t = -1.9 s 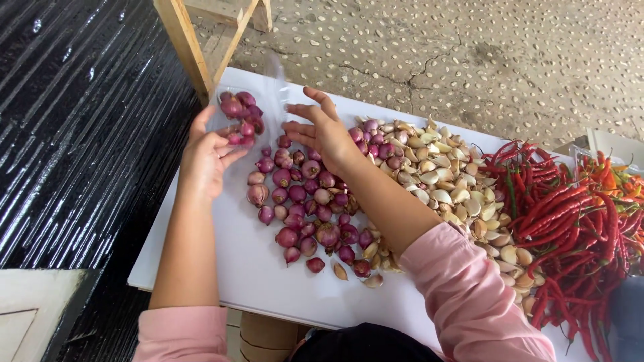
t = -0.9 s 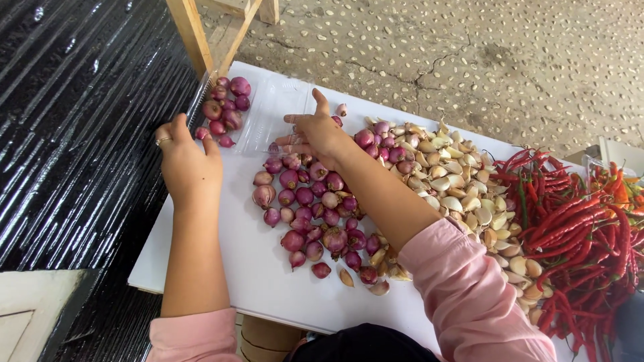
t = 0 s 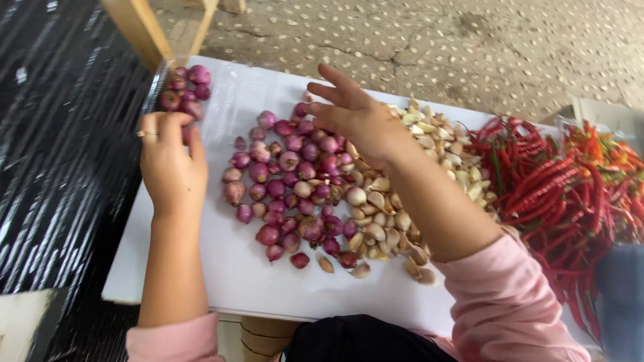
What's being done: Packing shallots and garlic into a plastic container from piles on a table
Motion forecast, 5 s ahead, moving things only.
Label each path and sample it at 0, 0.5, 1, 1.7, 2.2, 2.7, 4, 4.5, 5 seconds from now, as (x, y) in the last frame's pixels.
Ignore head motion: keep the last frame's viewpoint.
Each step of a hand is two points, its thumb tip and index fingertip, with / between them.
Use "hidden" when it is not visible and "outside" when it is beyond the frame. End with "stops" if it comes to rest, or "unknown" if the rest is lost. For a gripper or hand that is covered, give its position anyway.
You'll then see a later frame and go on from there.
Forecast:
clear plastic clamshell container: hidden hidden outside outside outside (552, 196) (379, 100) (348, 92) (373, 117)
white and purple shallot: (355, 196) (355, 196) (355, 196) (355, 196) (355, 196) (355, 196) (355, 196) (359, 194) (365, 162)
left hand: (192, 131)/(188, 120) (487, 249)/(492, 236) outside outside outside (451, 152)/(489, 147) (317, 106)/(324, 94) (306, 109)/(315, 95) (338, 136)/(351, 125)
right hand: (318, 108)/(323, 69) (538, 227)/(523, 207) outside outside outside (610, 246)/(583, 263) (381, 184)/(370, 161) (356, 207)/(355, 181) (359, 173)/(373, 147)

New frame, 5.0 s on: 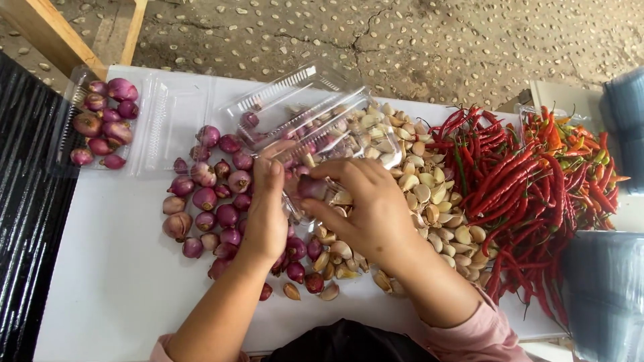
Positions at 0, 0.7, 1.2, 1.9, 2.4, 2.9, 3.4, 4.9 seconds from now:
clear plastic clamshell container: (312, 141) (271, 121) (275, 130) (351, 168) (312, 162) (276, 123) (289, 128) (331, 166)
white and purple shallot: (312, 187) (271, 172) (272, 170) (324, 207) (300, 191) (257, 170) (273, 176) (311, 202)
round purple shallot: hidden (309, 250) (309, 248) (324, 181) (308, 163) (281, 149) (300, 153) (336, 190)
dusty pink shallot: hidden hidden hidden hidden hidden (295, 212) (315, 241) (319, 176)
left hand: (276, 164)/(294, 144) (258, 156)/(250, 127) (257, 149)/(250, 129) (314, 187)/(328, 162) (285, 173)/(295, 151) (236, 156)/(243, 130) (262, 163)/(263, 133) (305, 186)/(315, 161)
right hand: (304, 205)/(317, 174) (313, 249)/(312, 249) (295, 265)/(294, 240) (338, 195)/(328, 174) (347, 201)/(336, 191) (303, 222)/(295, 200) (309, 256)/(308, 226) (350, 201)/(346, 176)

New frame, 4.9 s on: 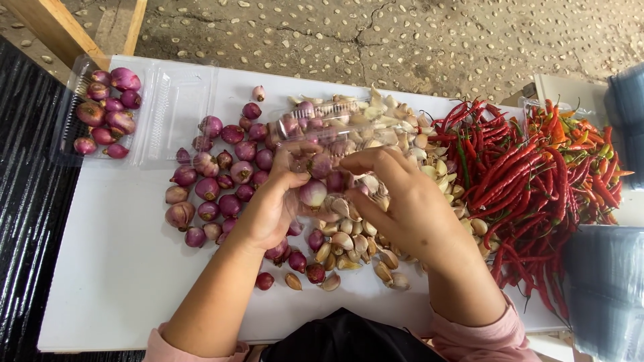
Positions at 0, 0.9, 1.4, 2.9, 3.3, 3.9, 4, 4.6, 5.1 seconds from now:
clear plastic clamshell container: (332, 156) (278, 115) (313, 138) (338, 162) (336, 160) (332, 164) (332, 162) stops
white and purple shallot: (312, 193) (262, 161) (293, 180) (311, 199) stops
round purple shallot: (337, 181) (281, 138) (315, 161) (343, 182) (342, 166) (340, 167) (340, 171) (339, 175) (342, 179)
dusty pink shallot: (320, 166) (256, 133) (296, 150) (323, 170) stops
large brownish purple shallot: (277, 250) (271, 247) (350, 186) (376, 187) (374, 181) (372, 171) (373, 171) (368, 167) (345, 199)
left hand: (306, 177)/(316, 153) (252, 143)/(239, 124) (289, 165)/(288, 141) (313, 187)/(321, 156) (309, 181)/(314, 150) (306, 178)/(310, 148) (306, 178)/(310, 146) (307, 179)/(306, 141) (312, 181)/(311, 142)
right hand: (351, 191)/(347, 165) (271, 265)/(271, 230) (355, 201)/(357, 164) (346, 197)/(349, 170) (354, 177)/(350, 162) (367, 186)/(372, 143) (369, 187)/(374, 143) (377, 181)/(376, 152) (355, 201)/(354, 162)

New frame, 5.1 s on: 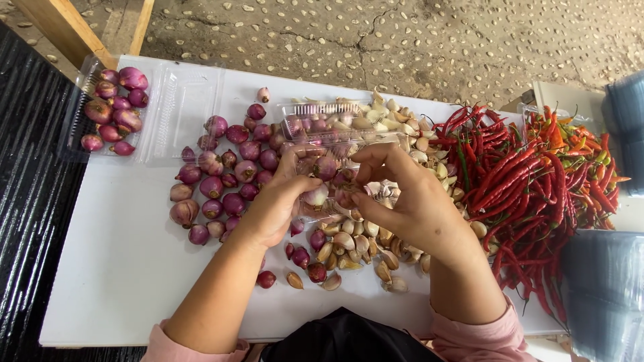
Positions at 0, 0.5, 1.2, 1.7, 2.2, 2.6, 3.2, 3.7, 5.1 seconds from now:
clear plastic clamshell container: (338, 159) (337, 156) (339, 161) (338, 158) (339, 158) (337, 157) (291, 121) (286, 116) (313, 140)
white and purple shallot: (314, 193) (309, 188) (315, 193) (313, 192) (313, 192) (312, 193) (274, 169) (272, 170) (283, 182)
round purple shallot: (345, 178) (338, 174) (342, 172) (346, 170) (345, 168) (344, 161) (294, 126) (291, 124) (312, 142)
dusty pink shallot: (325, 167) (319, 160) (325, 167) (323, 165) (323, 165) (321, 166) (272, 137) (269, 138) (287, 150)
large brownish purple shallot: (349, 196) (351, 186) (354, 194) (343, 192) (343, 191) (342, 188) (307, 155) (306, 155) (319, 174)
small pinkish purple shallot: hidden hidden hidden hidden hidden hidden (280, 210) hidden (360, 150)
left hand: (315, 179)/(314, 142) (309, 175)/(311, 150) (318, 177)/(321, 154) (314, 178)/(317, 153) (315, 179)/(319, 147) (312, 180)/(314, 148) (266, 152)/(275, 136) (260, 152)/(273, 140) (274, 159)/(290, 130)
right hand: (358, 198)/(358, 161) (359, 189)/(356, 170) (351, 206)/(338, 165) (343, 199)/(346, 168) (344, 204)/(341, 170) (344, 204)/(342, 174) (336, 233)/(332, 232) (274, 233)/(292, 218) (393, 198)/(394, 201)

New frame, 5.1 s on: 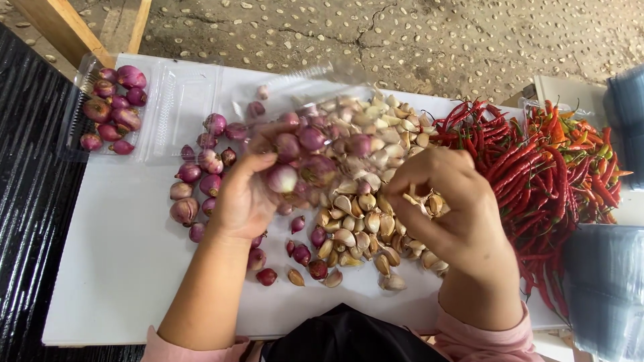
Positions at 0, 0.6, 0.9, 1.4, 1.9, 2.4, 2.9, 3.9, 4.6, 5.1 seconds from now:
clear plastic clamshell container: (312, 136) (293, 121) (288, 119) (329, 148) (342, 157) (335, 151) (337, 151) (294, 124) (302, 127) (313, 133)
white and purple shallot: (282, 179) (264, 172) (264, 170) (297, 191) (309, 197) (305, 192) (306, 191) (265, 171) (276, 174) (284, 178)
round purple shallot: (311, 138) (291, 129) (288, 126) (333, 156) (346, 169) (340, 161) (340, 160) (292, 129) (302, 133) (313, 140)
dusty pink shallot: (286, 147) (267, 139) (265, 137) (308, 161) (320, 170) (314, 163) (315, 163) (268, 140) (279, 143) (288, 148)
large brownish purple shallot: (318, 170) (300, 161) (299, 158) (332, 187) (343, 197) (339, 190) (339, 190) (302, 161) (311, 164) (319, 172)
small pinkish purple shallot: (359, 146) (319, 134) (315, 131) (355, 168) (383, 195) (379, 185) (374, 187) (333, 151) (341, 154) (350, 165)
dark purple shallot: hidden hidden hidden (395, 171) (373, 165) (367, 160) (366, 162) (323, 126) (332, 130) (343, 140)
small dark red shallot: (317, 268) (317, 268) (317, 268) (317, 268) (317, 268) (317, 268) (317, 268) (317, 268) (317, 268) (348, 262)
left hand: (273, 156)/(289, 127) (251, 149)/(268, 124) (254, 145)/(267, 124) (294, 172)/(313, 147) (307, 176)/(325, 150) (300, 171)/(319, 147) (302, 171)/(322, 148) (254, 149)/(271, 120) (266, 152)/(280, 129) (273, 158)/(291, 127)
right hand: (392, 193)/(394, 196) (293, 191)/(307, 170) (301, 195)/(312, 160) (395, 191)/(403, 150) (383, 174)/(380, 155) (398, 184)/(403, 163) (374, 192)/(391, 171) (305, 225)/(302, 206) (278, 235)/(291, 216) (344, 274)/(338, 257)

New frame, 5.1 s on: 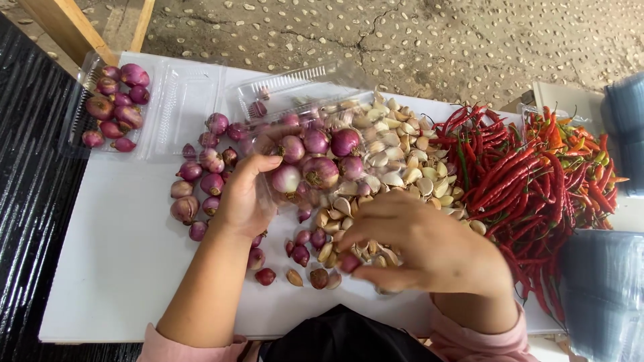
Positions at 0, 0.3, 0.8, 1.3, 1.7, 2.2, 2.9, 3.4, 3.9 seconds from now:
clear plastic clamshell container: (315, 135) (323, 148) (321, 146) (304, 132) (320, 146) (345, 182) (255, 128) (183, 106) (147, 111)
white and purple shallot: (286, 179) (294, 187) (294, 186) (282, 176) (284, 179) (300, 195) (240, 167) (191, 157) (180, 147)
round purple shallot: (315, 142) (328, 153) (326, 151) (309, 137) (317, 144) (339, 170) (242, 117) (180, 110) (159, 116)
dusty pink shallot: (291, 149) (302, 158) (301, 156) (286, 146) (293, 151) (312, 169) (226, 138) (169, 132) (158, 136)
large brownish purple shallot: (321, 173) (328, 185) (328, 183) (316, 167) (320, 176) (336, 198) (267, 143) (205, 130) (180, 120)
small pinkish purple shallot: (351, 167) (357, 183) (357, 179) (345, 162) (351, 171) (370, 200) (293, 124) (218, 103) (188, 96)
dark purple shallot: (345, 142) (356, 159) (355, 155) (339, 137) (348, 146) (369, 174) (269, 103) (194, 89) (167, 94)
small dark red shallot: (349, 262) (397, 156) (395, 156) (376, 166) (375, 161) (392, 196) (299, 107) (221, 85) (186, 78)
left hand: (276, 159)/(293, 128) (289, 166)/(308, 138) (289, 164)/(305, 138) (271, 153)/(287, 128) (274, 153)/(293, 135) (241, 141)/(330, 153) (202, 150)/(231, 133) (70, 145)/(139, 119) (58, 152)/(102, 116)
right hand: (346, 273)/(339, 256) (393, 170)/(409, 147) (393, 171)/(403, 147) (373, 177)/(381, 156) (429, 133)/(416, 151) (516, 122)/(406, 145) (343, 123)/(312, 118) (228, 112)/(241, 86) (191, 96)/(211, 74)

